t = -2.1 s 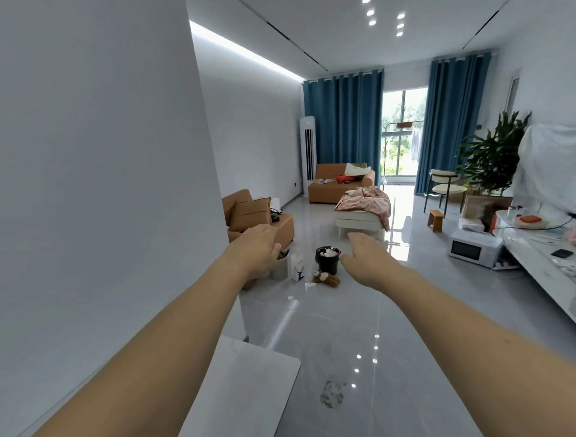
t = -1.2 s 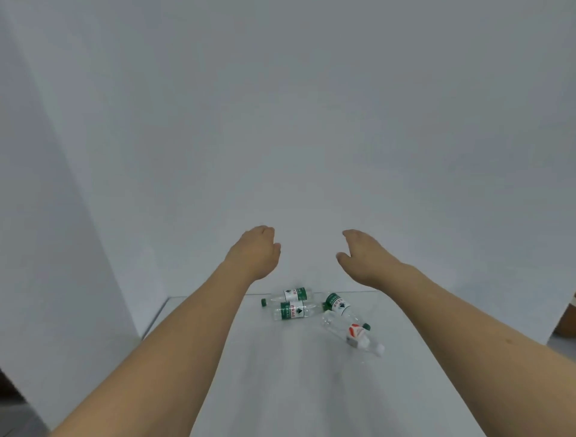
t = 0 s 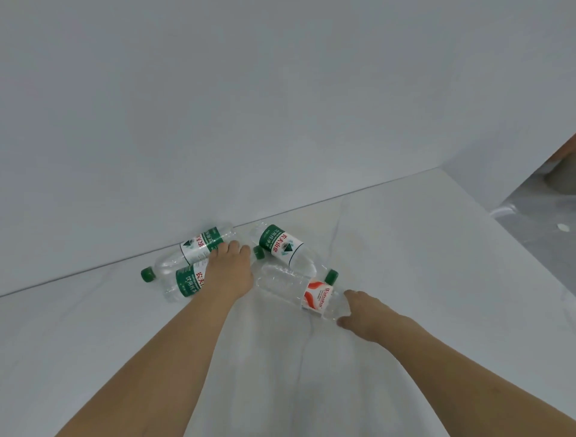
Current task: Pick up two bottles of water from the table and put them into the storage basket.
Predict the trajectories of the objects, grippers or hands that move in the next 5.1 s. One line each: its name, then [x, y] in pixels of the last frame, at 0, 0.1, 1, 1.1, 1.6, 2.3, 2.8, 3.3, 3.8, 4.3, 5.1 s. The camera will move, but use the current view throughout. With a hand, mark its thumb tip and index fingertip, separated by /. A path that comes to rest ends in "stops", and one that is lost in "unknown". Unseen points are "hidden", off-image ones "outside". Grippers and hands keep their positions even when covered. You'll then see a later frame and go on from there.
green-label water bottle: [203, 275] [208, 276] [198, 323] [199, 326] [171, 349] hidden hidden hidden hidden hidden hidden
red-label water bottle with white cap: [303, 291] [305, 294] [293, 297] [293, 304] [291, 308] outside hidden hidden hidden hidden hidden
left hand: [251, 266]/[243, 251] [258, 263]/[247, 253] [207, 295]/[199, 291] [210, 297]/[202, 291] [183, 296]/[176, 309] unknown
right hand: [337, 321]/[343, 298] [339, 325]/[340, 306] [280, 279]/[289, 263] [275, 273]/[283, 261] [275, 268]/[282, 274] outside unknown

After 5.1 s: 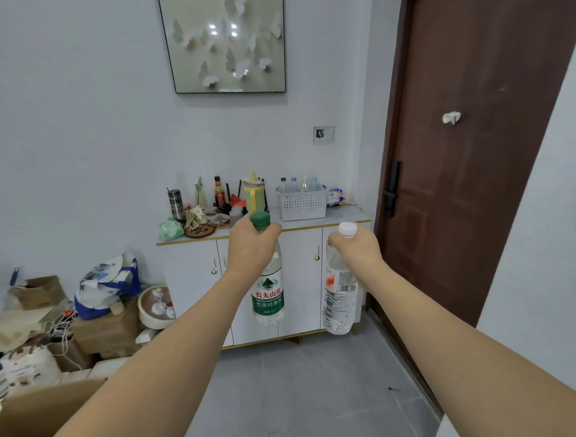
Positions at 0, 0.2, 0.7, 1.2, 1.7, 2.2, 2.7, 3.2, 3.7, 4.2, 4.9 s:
green-label water bottle: [266, 273] [264, 242] [287, 199] [291, 178] [294, 159] [297, 156] [288, 172] [287, 184] stops
red-label water bottle with white cap: [341, 282] [324, 251] [328, 204] [319, 183] [316, 160] [314, 156] [300, 172] [296, 181] stops
left hand: [274, 228]/[269, 236] [272, 209]/[268, 217] [286, 182]/[284, 186] [290, 166]/[287, 172] [291, 150]/[288, 155] [291, 148]/[288, 150] [284, 169]/[282, 168] [287, 186]/[285, 183] [287, 188]/[286, 184] [288, 184]/[285, 177] [315, 168]/[313, 163]
right hand: [329, 238]/[338, 239] [319, 221]/[326, 220] [322, 190]/[325, 187] [317, 174]/[319, 172] [317, 152]/[319, 152] [312, 151]/[314, 151] [298, 168]/[300, 170] [292, 184]/[293, 182] [292, 183]/[293, 182] [293, 183]/[296, 182] [330, 168]/[335, 165]

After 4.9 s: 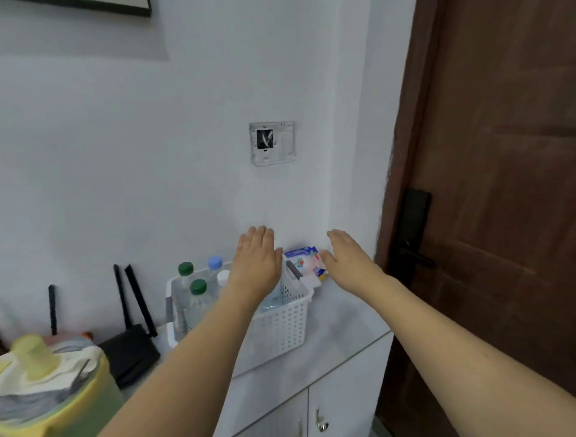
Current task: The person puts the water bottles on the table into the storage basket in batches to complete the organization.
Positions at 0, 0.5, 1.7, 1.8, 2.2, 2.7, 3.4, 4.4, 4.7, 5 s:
left hand: [277, 245]/[267, 227] [374, 252]/[363, 234] unknown
right hand: [323, 249]/[330, 233] [441, 275]/[452, 251] unknown

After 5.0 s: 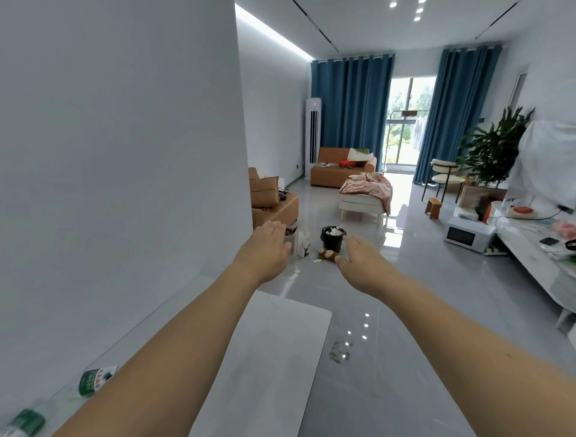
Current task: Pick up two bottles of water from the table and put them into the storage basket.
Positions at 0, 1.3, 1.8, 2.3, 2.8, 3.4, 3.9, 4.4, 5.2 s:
green-label water bottle: [22, 426] [22, 426] [22, 426] [22, 426] outside outside outside outside hidden
green-label water bottle: [99, 380] [99, 380] [99, 380] [99, 380] [108, 380] [69, 371] [33, 385] [45, 395] hidden
left hand: [288, 241]/[283, 225] outside outside outside outside outside [2, 413]/[2, 419] outside unknown
right hand: [340, 254]/[344, 246] [6, 378]/[1, 351] [68, 361]/[73, 350] [107, 383]/[113, 365] [124, 389]/[124, 364] [71, 367]/[71, 356] [8, 378]/[14, 376] [9, 377]/[27, 379] unknown

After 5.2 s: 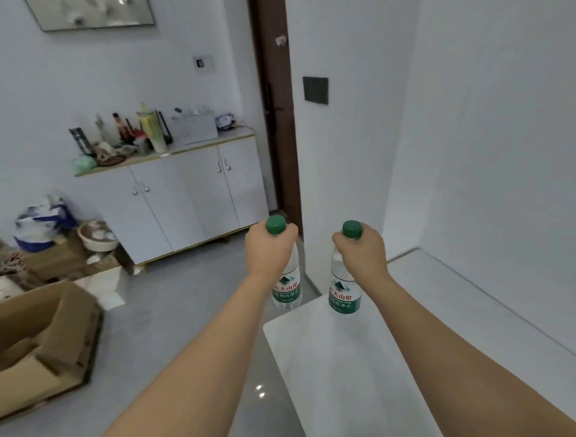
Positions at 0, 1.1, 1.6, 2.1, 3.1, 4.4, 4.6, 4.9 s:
green-label water bottle: [284, 268] [97, 236] [124, 193] [118, 162] [144, 125] [174, 98] [179, 90] [183, 85]
green-label water bottle: [347, 273] [177, 230] [196, 189] [182, 169] [186, 132] [202, 106] [205, 97] [203, 90]
left hand: [290, 231]/[279, 240] [84, 191]/[95, 200] [117, 157]/[121, 167] [110, 133]/[115, 140] [141, 106]/[141, 108] [171, 85]/[172, 87] [175, 78]/[176, 80] [179, 71]/[180, 75]
right hand: [339, 238]/[349, 247] [152, 190]/[153, 195] [175, 154]/[178, 159] [161, 138]/[167, 144] [173, 109]/[174, 112] [194, 89]/[195, 90] [197, 80]/[200, 83] [198, 74]/[200, 76]

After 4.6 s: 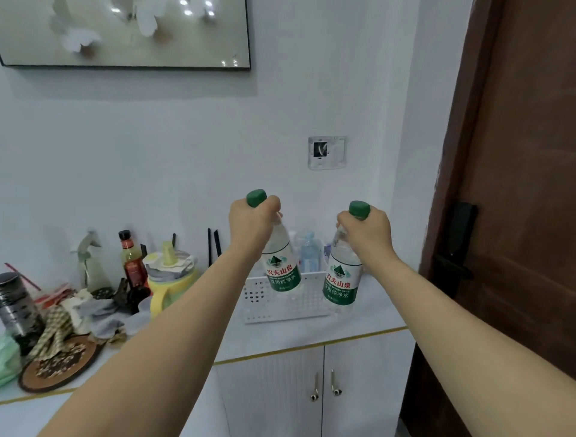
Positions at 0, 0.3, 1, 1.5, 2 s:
green-label water bottle: [276, 247] [289, 217] [295, 245] [295, 263] [294, 263]
green-label water bottle: [346, 261] [336, 225] [318, 252] [316, 259] [313, 262]
left hand: [274, 208]/[276, 215] [286, 180]/[285, 190] [298, 218]/[291, 228] [302, 250]/[291, 244] [301, 249]/[292, 242]
right hand: [342, 221]/[344, 227] [336, 191]/[342, 197] [311, 226]/[317, 230] [307, 245]/[314, 243] [305, 245]/[312, 241]

